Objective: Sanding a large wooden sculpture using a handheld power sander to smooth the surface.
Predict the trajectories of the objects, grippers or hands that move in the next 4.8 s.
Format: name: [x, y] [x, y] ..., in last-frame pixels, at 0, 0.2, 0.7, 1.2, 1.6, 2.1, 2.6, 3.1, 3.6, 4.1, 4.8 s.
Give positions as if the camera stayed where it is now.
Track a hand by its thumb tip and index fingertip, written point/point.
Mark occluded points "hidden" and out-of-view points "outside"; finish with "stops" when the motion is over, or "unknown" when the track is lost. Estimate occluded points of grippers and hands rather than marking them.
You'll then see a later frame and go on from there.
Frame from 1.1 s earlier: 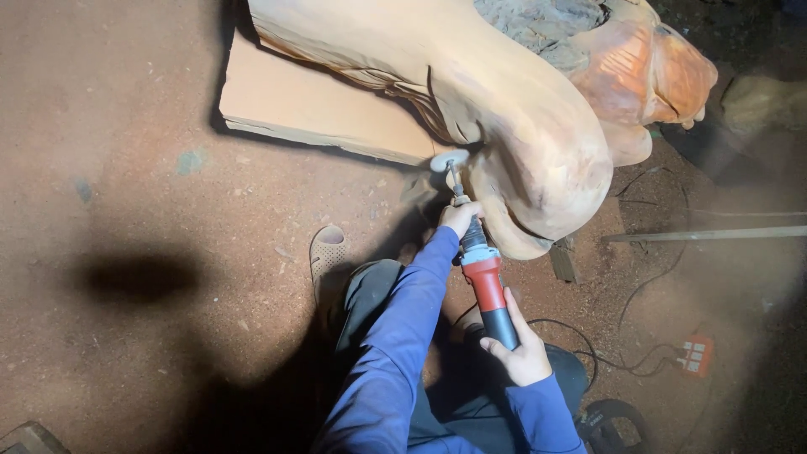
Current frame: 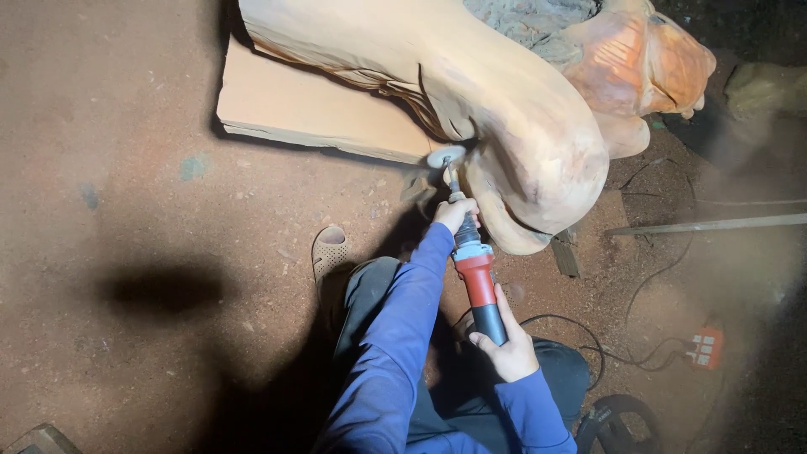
red and black power sander: [474, 265] [474, 264] [477, 265] [477, 270] [481, 273] [480, 273] [481, 275] [485, 276] stops
left hand: [472, 207]/[474, 210] [475, 207]/[475, 210] [476, 210]/[476, 213] [472, 209]/[474, 214] [474, 214]/[476, 218] [472, 213]/[474, 218] [474, 215]/[476, 220] [478, 219]/[483, 220] [477, 217]/[483, 218] [476, 215]/[483, 216] [482, 211]/[491, 210]
right hand: [474, 343]/[498, 286] [472, 343]/[498, 288] [477, 346]/[501, 290] [481, 349]/[503, 291] [487, 354]/[509, 296] [488, 352]/[506, 294] [487, 355]/[508, 296] stops

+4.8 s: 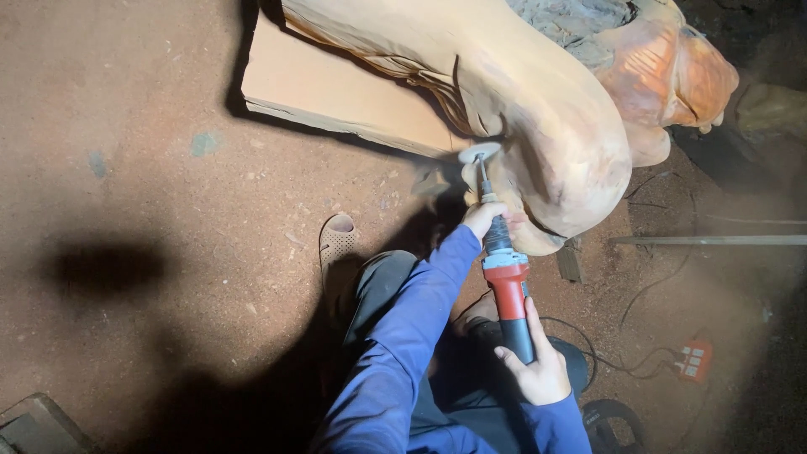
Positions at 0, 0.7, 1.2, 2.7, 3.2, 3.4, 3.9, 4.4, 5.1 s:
red and black power sander: [506, 274] [504, 266] [513, 272] [502, 304] [502, 323] [491, 310] [492, 310] [507, 323] [507, 301]
left hand: [502, 213]/[511, 212] [508, 205]/[512, 204] [519, 207]/[520, 212] [502, 244]/[503, 245] [501, 258]/[499, 259] [490, 253]/[482, 253] [485, 251]/[485, 250] [511, 262]/[507, 256] [502, 235]/[498, 230]
right hand: [499, 357]/[530, 301] [495, 346]/[530, 294] [502, 355]/[539, 300] [499, 393]/[530, 337] [506, 411]/[533, 353] [498, 399]/[525, 342] [501, 397]/[524, 338] [501, 406]/[531, 352] [508, 388]/[536, 331]

